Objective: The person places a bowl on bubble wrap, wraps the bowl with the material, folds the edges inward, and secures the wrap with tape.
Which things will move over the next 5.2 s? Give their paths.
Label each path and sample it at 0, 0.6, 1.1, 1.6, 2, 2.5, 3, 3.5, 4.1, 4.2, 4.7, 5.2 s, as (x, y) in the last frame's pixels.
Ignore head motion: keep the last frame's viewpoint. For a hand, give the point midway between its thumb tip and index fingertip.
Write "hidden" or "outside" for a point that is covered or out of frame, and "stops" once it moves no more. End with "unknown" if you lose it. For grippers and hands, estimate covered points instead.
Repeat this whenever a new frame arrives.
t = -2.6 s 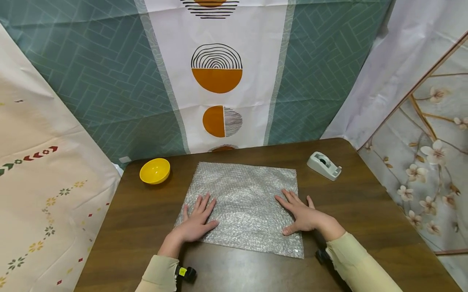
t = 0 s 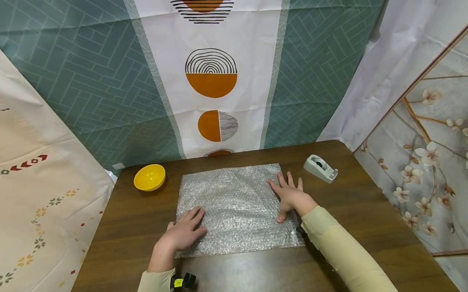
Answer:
yellow bowl: (149, 178) (149, 178) (149, 178) (149, 178) (149, 178) (149, 178) (149, 178) (149, 178) (149, 179) (148, 178) (150, 180) (165, 179)
left hand: (203, 219) (202, 219) (202, 220) (201, 219) (188, 207) (132, 189) (137, 187) (141, 187) (141, 188) (140, 188) (142, 190) (155, 189)

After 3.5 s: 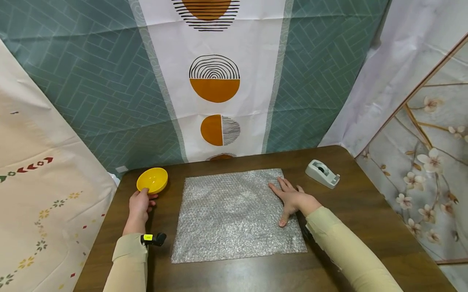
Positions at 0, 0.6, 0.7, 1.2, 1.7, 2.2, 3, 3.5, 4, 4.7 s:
yellow bowl: (152, 181) (151, 182) (151, 181) (153, 183) (168, 182) (202, 186) (242, 198) (244, 200) (240, 201) (240, 202)
left hand: (144, 190) (144, 190) (143, 191) (145, 193) (158, 191) (192, 193) (230, 200) (233, 204) (228, 204) (222, 198)

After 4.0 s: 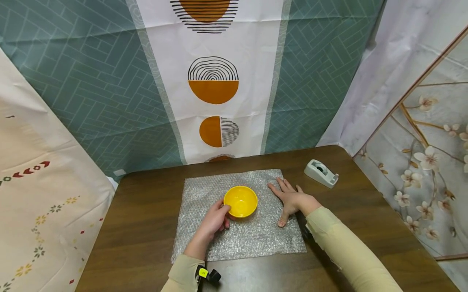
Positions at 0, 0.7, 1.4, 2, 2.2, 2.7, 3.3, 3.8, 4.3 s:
left hand: (228, 205) (222, 199) (217, 204) (216, 206) (214, 204) (216, 209) stops

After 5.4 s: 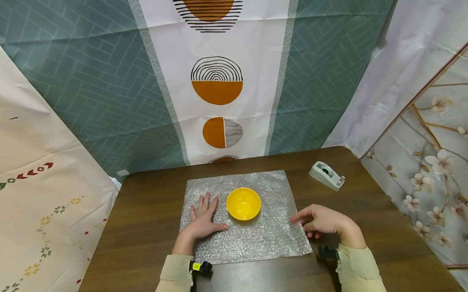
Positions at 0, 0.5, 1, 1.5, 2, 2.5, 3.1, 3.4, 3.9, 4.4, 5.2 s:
left hand: (221, 211) (221, 211) (221, 211) (221, 211) (221, 211) (220, 210) (221, 211) (221, 211) (221, 211) (221, 210) (216, 200)
right hand: (296, 227) (294, 224) (290, 220) (284, 211) (272, 206) (262, 203) (255, 206) (252, 208) (251, 208) (250, 218) (247, 216)

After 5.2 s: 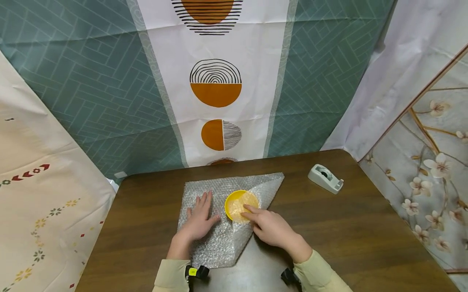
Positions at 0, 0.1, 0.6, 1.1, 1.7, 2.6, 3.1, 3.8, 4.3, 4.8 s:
left hand: (214, 203) (215, 198) (235, 213) (239, 220) (241, 221) (242, 221) stops
right hand: (245, 219) (245, 220) (245, 219) (250, 216) (273, 185) (282, 180) (281, 183) (283, 179) (273, 187) (263, 195)

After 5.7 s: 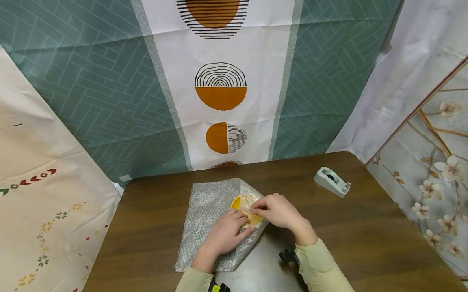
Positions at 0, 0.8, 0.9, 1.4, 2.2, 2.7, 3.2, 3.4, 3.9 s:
left hand: (251, 226) (233, 218) stops
right hand: (250, 212) (246, 216) (246, 217) (244, 218) (242, 218) (242, 219) (246, 222) stops

